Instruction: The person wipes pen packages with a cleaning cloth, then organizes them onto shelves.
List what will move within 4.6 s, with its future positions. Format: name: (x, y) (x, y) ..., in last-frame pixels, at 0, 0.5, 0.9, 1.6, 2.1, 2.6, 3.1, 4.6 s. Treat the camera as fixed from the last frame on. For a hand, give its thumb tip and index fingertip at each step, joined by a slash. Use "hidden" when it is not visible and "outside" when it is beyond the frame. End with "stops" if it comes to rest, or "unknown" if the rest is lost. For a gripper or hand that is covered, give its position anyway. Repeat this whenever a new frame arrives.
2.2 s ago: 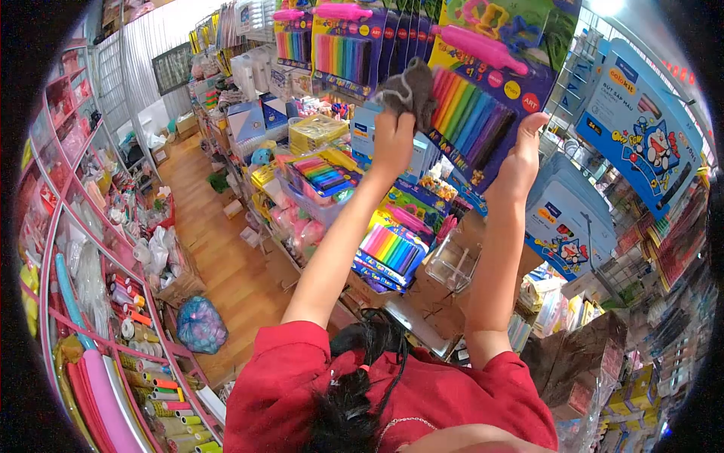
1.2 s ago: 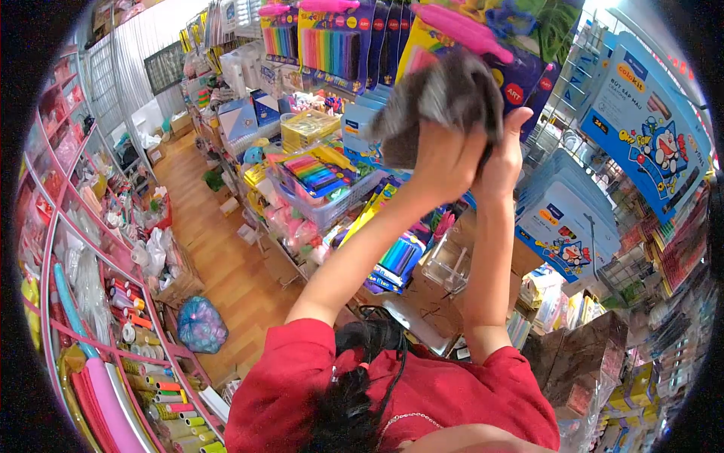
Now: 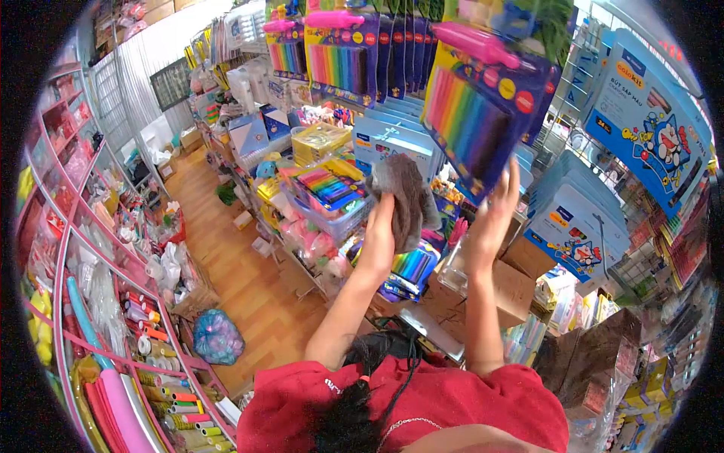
gray cleaning cloth: (405, 198) (484, 271) (511, 279) (449, 63) (451, 142) (447, 46) (490, 6) (490, 23)
rainbow clay pack with pink roller: (489, 79) (497, 76) (477, 69) (444, 55) (448, 58) (438, 58) (460, 54) (436, 56)
left hand: (384, 190)/(407, 182) (419, 225)/(429, 223) (472, 146)/(475, 103) (409, 162)/(416, 135) (420, 156)/(420, 123) (404, 173)/(400, 151) (438, 170)/(428, 131) (390, 171)/(401, 135)
right hand: (507, 196)/(515, 160) (504, 267)/(501, 255) (543, 284)/(536, 267) (412, 80)/(414, 6) (425, 169)/(419, 104) (440, 58)/outside outside (478, 22)/outside

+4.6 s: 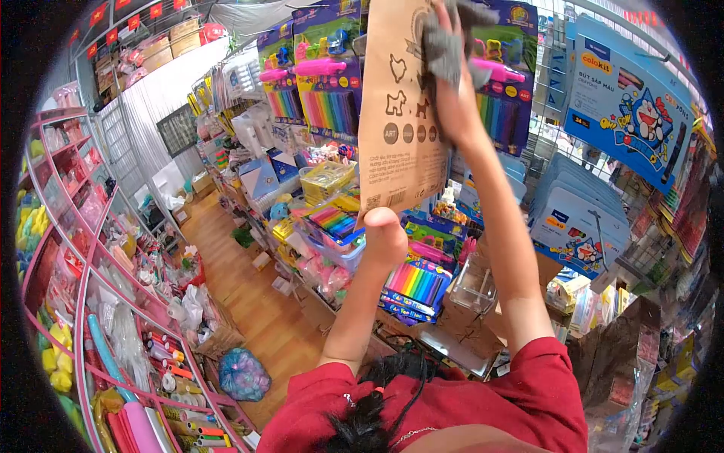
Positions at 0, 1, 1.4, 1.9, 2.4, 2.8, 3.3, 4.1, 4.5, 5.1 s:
gray cleaning cloth: (447, 54) (417, 185) (450, 22) (399, 91) (415, 146) (386, 234) (524, 275) (564, 292) (566, 297) (567, 299)
rainbow clay pack with pink roller: (405, 96) (409, 104) (411, 100) (381, 85) (327, 65) (265, 73) (282, 199) (413, 270) (414, 253) (424, 248)
left hand: (382, 205)/(389, 170) (332, 208)/(368, 157) (403, 211)/(380, 170) (406, 204)/(391, 164) (398, 166)/(364, 121) (330, 157)/(292, 113) (293, 252)/(280, 237) (392, 306)/(408, 292) (412, 276)/(431, 258) (433, 289)/(440, 256)
right hand: (437, 55)/(451, 3) (379, 207)/(379, 157) (433, 29)/outside (360, 117)/(343, 55) (403, 142)/(400, 106) (386, 229)/(367, 189) (566, 251)/(539, 223) (599, 282)/(592, 252) (602, 286)/(594, 254) (603, 287)/(595, 255)

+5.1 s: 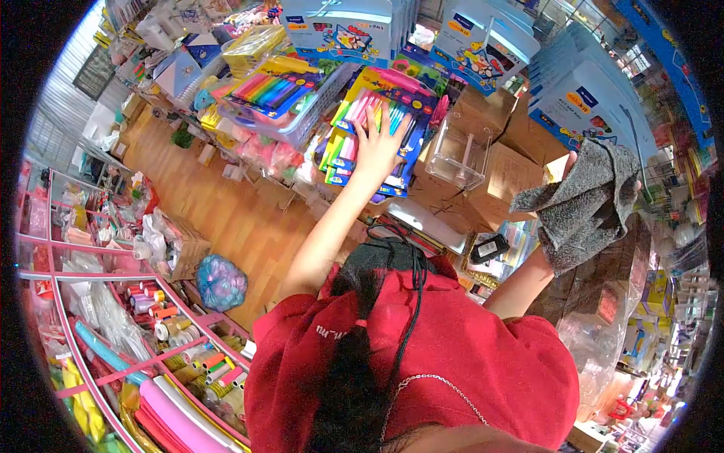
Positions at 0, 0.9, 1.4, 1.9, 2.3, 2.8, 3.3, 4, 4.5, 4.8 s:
gray cleaning cloth: (585, 204) (598, 226) (589, 242) (596, 273) (586, 253) (571, 237) (560, 217) (554, 209) (544, 208) (511, 177)
rainbow clay pack with pink roller: (390, 108) (408, 100) (429, 106) stops
left hand: (402, 157)/(409, 116) (412, 142)/(416, 106) (458, 7)/outside outside outside outside outside outside outside outside
right hand: (628, 207)/(628, 166) (638, 237)/(644, 197) (623, 243)/(626, 217) (633, 276)/(642, 260) (626, 259)/(633, 244) (620, 240)/(620, 220) (598, 204)/(599, 188) (595, 213)/(592, 180) (588, 212)/(577, 170) (552, 176)/(515, 122)

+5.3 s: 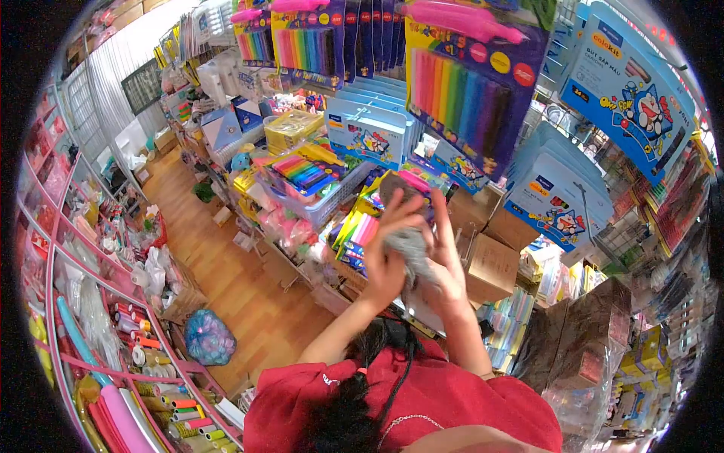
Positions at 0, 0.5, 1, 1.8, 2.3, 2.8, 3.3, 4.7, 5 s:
gray cleaning cloth: (407, 240) (455, 92) (423, 80) (427, 80) (429, 81) (428, 94) (419, 85) (440, 11) outside
rainbow clay pack with pink roller: (473, 57) (453, 57) (458, 50) (455, 51) (454, 46) (453, 40) (462, 43) (456, 56) (459, 48)
left hand: (407, 237)/(416, 213) (458, 89)/(412, 44) (432, 32)/(423, 32) (444, 73)/(429, 57) (461, 62)/(411, 29) (454, 106)/(408, 71) (415, 77)/(416, 60) (433, 23)/(478, 7) (392, 12)/outside
right hand: (422, 255)/(438, 190) (498, 75)/(450, 60) (487, 87)/(448, 68) (505, 86)/(448, 62) (508, 90)/(457, 60) (499, 83)/(452, 59) (503, 89)/(454, 65) (514, 97)/(473, 74) (513, 96)/(470, 72)

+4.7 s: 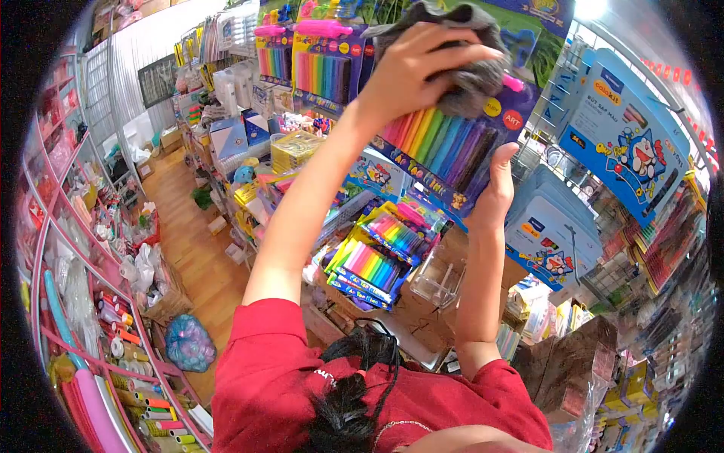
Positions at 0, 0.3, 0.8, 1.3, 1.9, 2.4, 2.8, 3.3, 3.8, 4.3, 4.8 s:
gray cleaning cloth: (455, 57) (413, 39) (468, 28) (463, 25) (488, 25) (491, 23) (473, 28) (445, 41) (437, 11) (461, 54) (454, 86)
rainbow clay pack with pink roller: (464, 100) (467, 93) (475, 86) (463, 83) (462, 88) (458, 89) (456, 88) (465, 88) (457, 87) (472, 77) (470, 86)
left hand: (447, 67)/(489, 57) (410, 51)/(427, 24) (492, 26)/outside (493, 22)/outside (524, 47)/(527, 20) (513, 42)/(526, 18) (482, 32)/(513, 10) (451, 33)/(451, 36) (470, 17)/(469, 3) (490, 56)/(468, 31) (477, 117)/(465, 70)
right hand: (513, 144)/(478, 118) (513, 142)/(475, 116) (479, 131)/(449, 136) (450, 126)/(452, 102) (461, 131)/(456, 112) (466, 132)/(456, 119) (465, 133)/(456, 122) (467, 129)/(457, 127) (451, 129)/(458, 109) (462, 128)/(467, 109) (475, 137)/(467, 122)

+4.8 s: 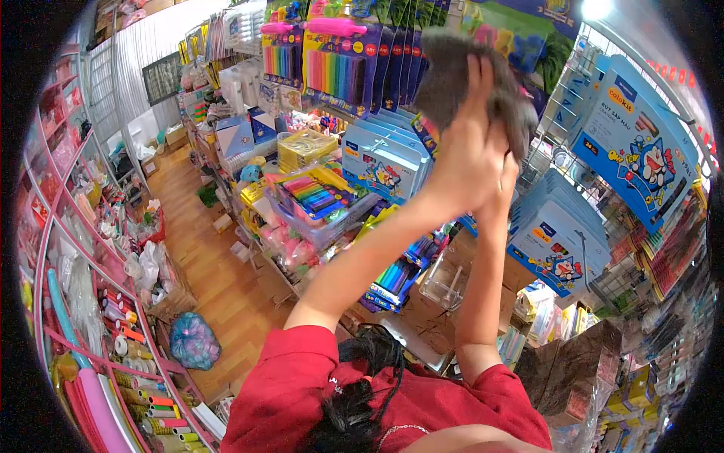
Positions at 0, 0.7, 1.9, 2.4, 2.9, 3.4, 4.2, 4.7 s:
gray cleaning cloth: (473, 91) (471, 118) (448, 120) (410, 218) (481, 268) (525, 253) (486, 53) (460, 12)
rainbow clay pack with pink roller: (486, 91) (493, 93) (467, 104) (485, 100) (490, 101) (487, 101) (461, 72) (448, 72)
left hand: (496, 124)/(483, 74) (490, 140)/(481, 110) (455, 122)/(459, 110) (413, 222)/(407, 196) (456, 254)/(463, 216) (486, 190)/(466, 134) (423, 183)/(421, 136) (405, 179)/(411, 147)
right hand: (492, 143)/(483, 127) (508, 140)/(495, 127) (495, 142)/(478, 121) (497, 202)/(496, 169) (501, 271)/(513, 245) (542, 256)/(556, 224) (483, 48)/(500, 15) (470, 6)/outside

